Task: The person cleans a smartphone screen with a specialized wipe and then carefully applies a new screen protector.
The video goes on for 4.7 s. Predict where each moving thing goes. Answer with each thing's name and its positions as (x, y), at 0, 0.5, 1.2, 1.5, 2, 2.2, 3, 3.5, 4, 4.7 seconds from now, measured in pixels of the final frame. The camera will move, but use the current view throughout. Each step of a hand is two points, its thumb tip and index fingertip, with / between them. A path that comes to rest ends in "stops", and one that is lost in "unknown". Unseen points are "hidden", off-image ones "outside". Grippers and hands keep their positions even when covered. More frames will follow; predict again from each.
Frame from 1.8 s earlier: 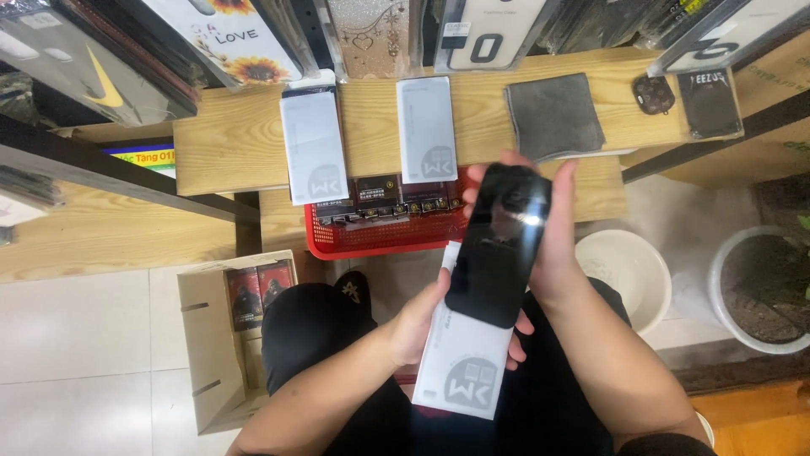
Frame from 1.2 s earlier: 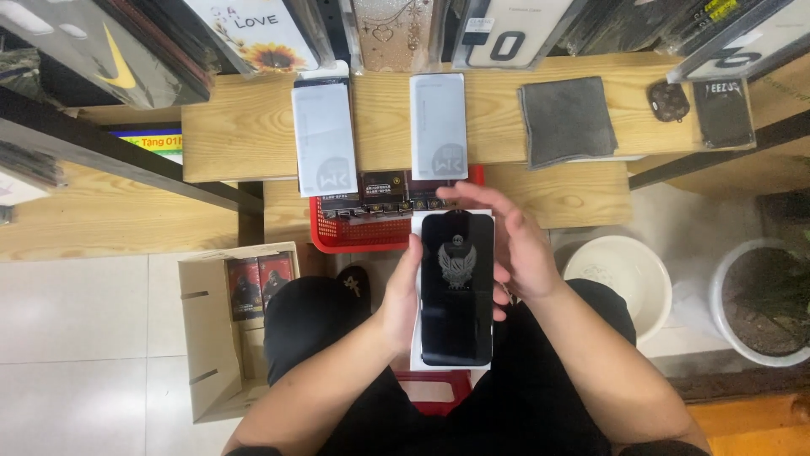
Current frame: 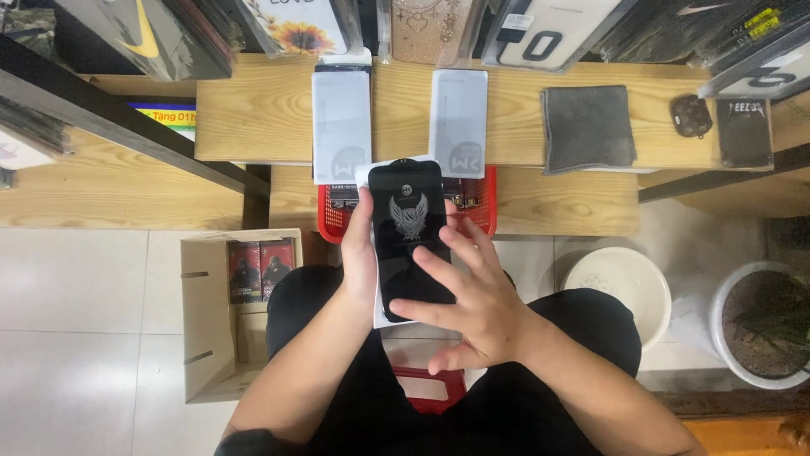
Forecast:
black glass screen protector with wing logo: (411, 241) (444, 265) (425, 252) (416, 242) (451, 280) (455, 285) (434, 262) (454, 290) (455, 289) (455, 270)
white paper sleeve with grey logo: (376, 260) (405, 271) (387, 273) (379, 269) (413, 292) (416, 292) (395, 274) (421, 307) (426, 293) (415, 278)
left hand: (362, 184)/(445, 192) (424, 208)/(471, 209) (373, 181)/(432, 188) (369, 187)/(445, 199) (425, 221)/(472, 222) (433, 226)/(478, 236) (396, 202)/(459, 209) (439, 230)/(486, 226) (431, 238)/(496, 250) (421, 214)/(478, 220)
right hand: (429, 381)/(388, 312) (474, 272)/(472, 196) (429, 363)/(398, 290) (430, 397)/(385, 333) (481, 290)/(443, 229) (498, 272)/(468, 207) (437, 352)/(396, 289) (474, 305)/(446, 232) (485, 279)/(474, 205) (484, 260)/(491, 184)

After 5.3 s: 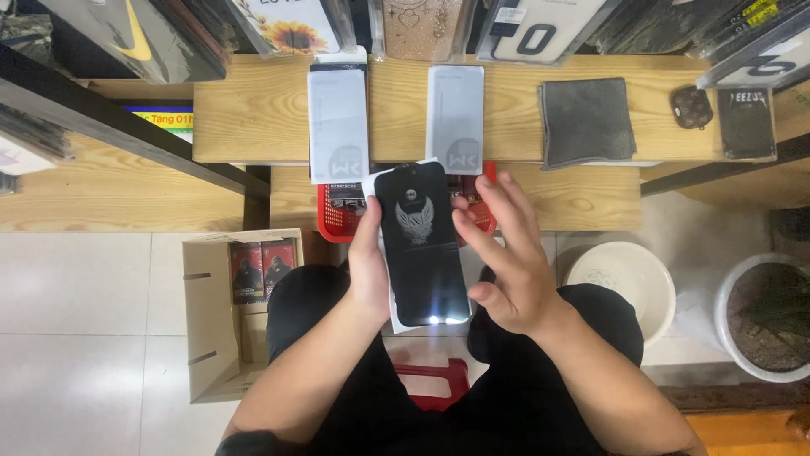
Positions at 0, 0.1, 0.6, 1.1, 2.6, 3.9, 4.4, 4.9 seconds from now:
black glass screen protector with wing logo: (423, 244) (412, 237) (378, 216) (396, 226) (415, 236) (418, 244) (444, 279) (426, 251)
white paper sleeve with grey logo: (387, 266) (376, 264) (351, 249) (372, 256) (393, 256) (377, 244) (409, 262) (388, 258)
left hand: (378, 187)/(441, 185) (359, 186)/(433, 189) (319, 180)/(398, 166) (333, 191)/(367, 153) (376, 197)/(398, 159) (377, 200)/(417, 164) (421, 231)/(470, 197) (382, 198)/(428, 162)
right hand: (473, 299)/(451, 215) (468, 313)/(442, 230) (485, 365)/(439, 283) (450, 377)/(406, 314) (465, 383)/(415, 322) (423, 381)/(380, 325) (492, 288)/(466, 216) (419, 382)/(383, 323)

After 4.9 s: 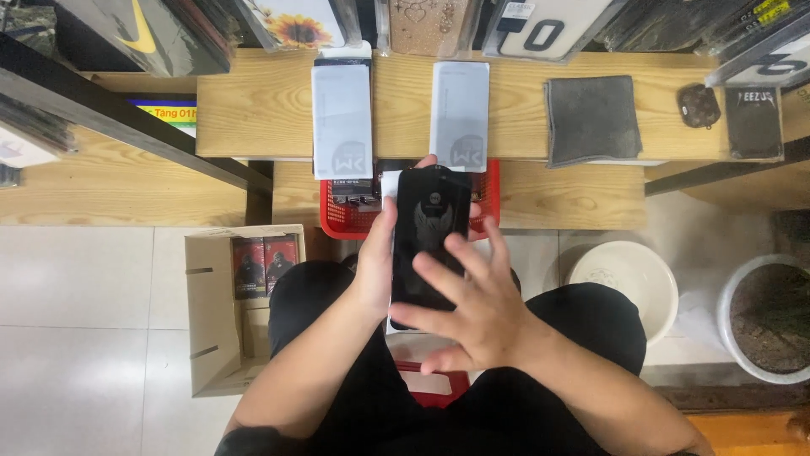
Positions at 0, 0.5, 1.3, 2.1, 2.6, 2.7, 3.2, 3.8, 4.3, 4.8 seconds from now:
black glass screen protector with wing logo: (429, 247) (453, 286) (455, 282) (487, 252) (532, 260) stops
white paper sleeve with grey logo: (391, 253) (430, 261) (421, 258) (469, 249) (438, 245) (436, 244) (436, 237) (444, 242) (449, 246) (454, 249)
left hand: (386, 193)/(433, 157) (435, 232)/(485, 214) (437, 247)/(481, 233) (498, 277)/(483, 199) (421, 210)/(450, 219) (417, 203)/(444, 217) (425, 197)/(435, 205) (441, 202)/(446, 217) (452, 205)/(455, 225) (463, 207)/(462, 230)
right hand: (421, 378)/(386, 319) (474, 313)/(443, 240) (501, 275)/(491, 199) (485, 260)/(485, 183) (611, 211)/(517, 175) (611, 218)/(517, 178) (608, 221)/(517, 182) (601, 204)/(511, 177) (610, 202)/(513, 177) (610, 212)/(512, 180)

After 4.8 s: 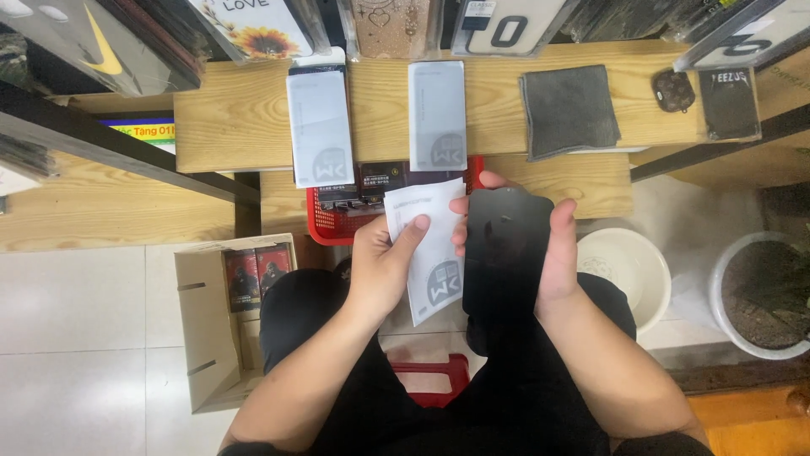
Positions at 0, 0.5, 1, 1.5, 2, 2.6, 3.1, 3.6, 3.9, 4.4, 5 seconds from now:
black glass screen protector with wing logo: (505, 260) (503, 259) (502, 257) (503, 259) (505, 261) (508, 265) (533, 238) (510, 247) (509, 250) (536, 237) (533, 212)
white paper sleeve with grey logo: (429, 250) (429, 253) (430, 252) (431, 254) (432, 253) (434, 254) (443, 229) (440, 235) (440, 235) (436, 270) (436, 243)
left hand: (435, 208)/(436, 231) (436, 214)/(435, 237) (449, 211)/(448, 238) (441, 217)/(439, 240) (453, 217)/(449, 243) (440, 222)/(434, 246) (442, 229)/(435, 242) (432, 239)/(437, 235) (431, 241)/(438, 232) (438, 234)/(450, 220) (445, 233)/(450, 228)
right hand: (578, 204)/(484, 177) (578, 215)/(484, 179) (561, 198)/(480, 178) (570, 197)/(483, 178) (581, 212)/(486, 181) (588, 219)/(493, 183) (624, 216)/(543, 157) (582, 227)/(515, 167) (574, 227)/(514, 168) (636, 194)/(568, 143) (638, 170)/(589, 151)

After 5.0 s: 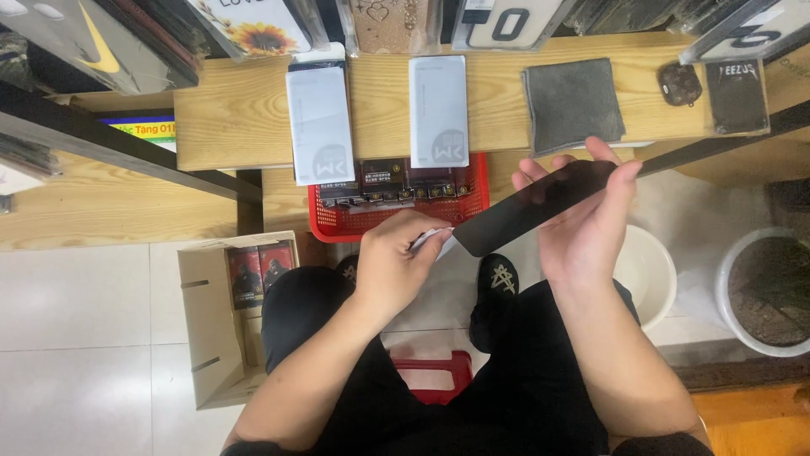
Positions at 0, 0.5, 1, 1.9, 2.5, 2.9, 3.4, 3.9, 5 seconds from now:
black glass screen protector with wing logo: (534, 208) (530, 201) (515, 207) (494, 210) (451, 213) (452, 217) hidden hidden hidden
white paper sleeve with grey logo: (435, 239) (432, 235) (444, 240) (437, 247) (428, 282) (432, 279) (435, 282) (434, 279) (446, 269)
left hand: (445, 229)/(450, 225) (442, 230)/(452, 226) (448, 240)/(457, 231) (453, 242)/(461, 237) (442, 219)/(449, 219) (440, 217)/(445, 211) (438, 218)/(442, 211) (431, 216)/(433, 215) (465, 239)/(456, 222)
right hand: (641, 164)/(591, 145) (629, 160)/(593, 149) (593, 168)/(583, 153) (542, 185)/(541, 160) (452, 245)/(452, 189) (448, 248)/(443, 206) (452, 247)/(446, 216) (455, 247)/(449, 216) (461, 238)/(459, 212)

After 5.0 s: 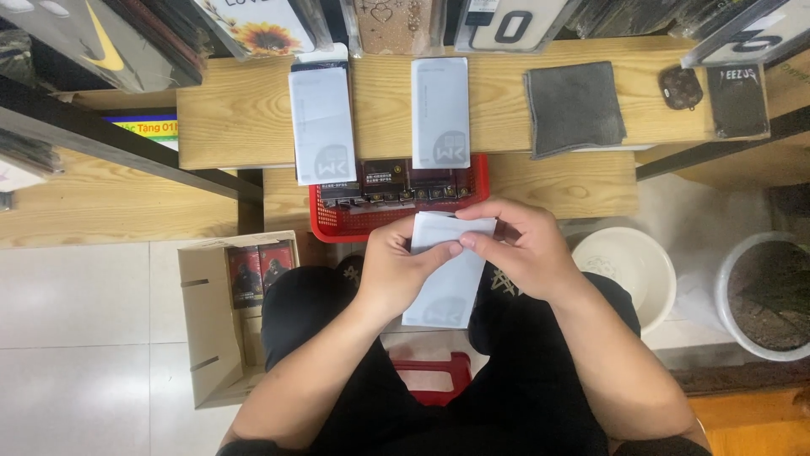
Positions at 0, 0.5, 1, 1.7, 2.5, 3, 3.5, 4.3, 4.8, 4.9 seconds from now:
white paper sleeve with grey logo: (448, 270) (420, 249) (420, 240) (452, 269) (438, 198) (321, 129) (324, 126) (321, 121) stops
left hand: (467, 240)/(458, 223) (418, 202)/(419, 202) (394, 198)/(411, 207) (458, 234)/(443, 242) (424, 214)/(403, 167) (312, 145)/(304, 130) (357, 153)/(313, 117) (352, 149)/(311, 106) (357, 143)/(306, 99) (375, 142)/(326, 90)
right hand: (463, 239)/(461, 213) (414, 288)/(413, 281) (409, 297)/(409, 301) (505, 200)/(489, 212) (439, 231)/(432, 248) (434, 257)/(429, 247) (427, 283)/(423, 260) (424, 301)/(419, 271) (457, 177)/(467, 161) (456, 153)/(477, 136)

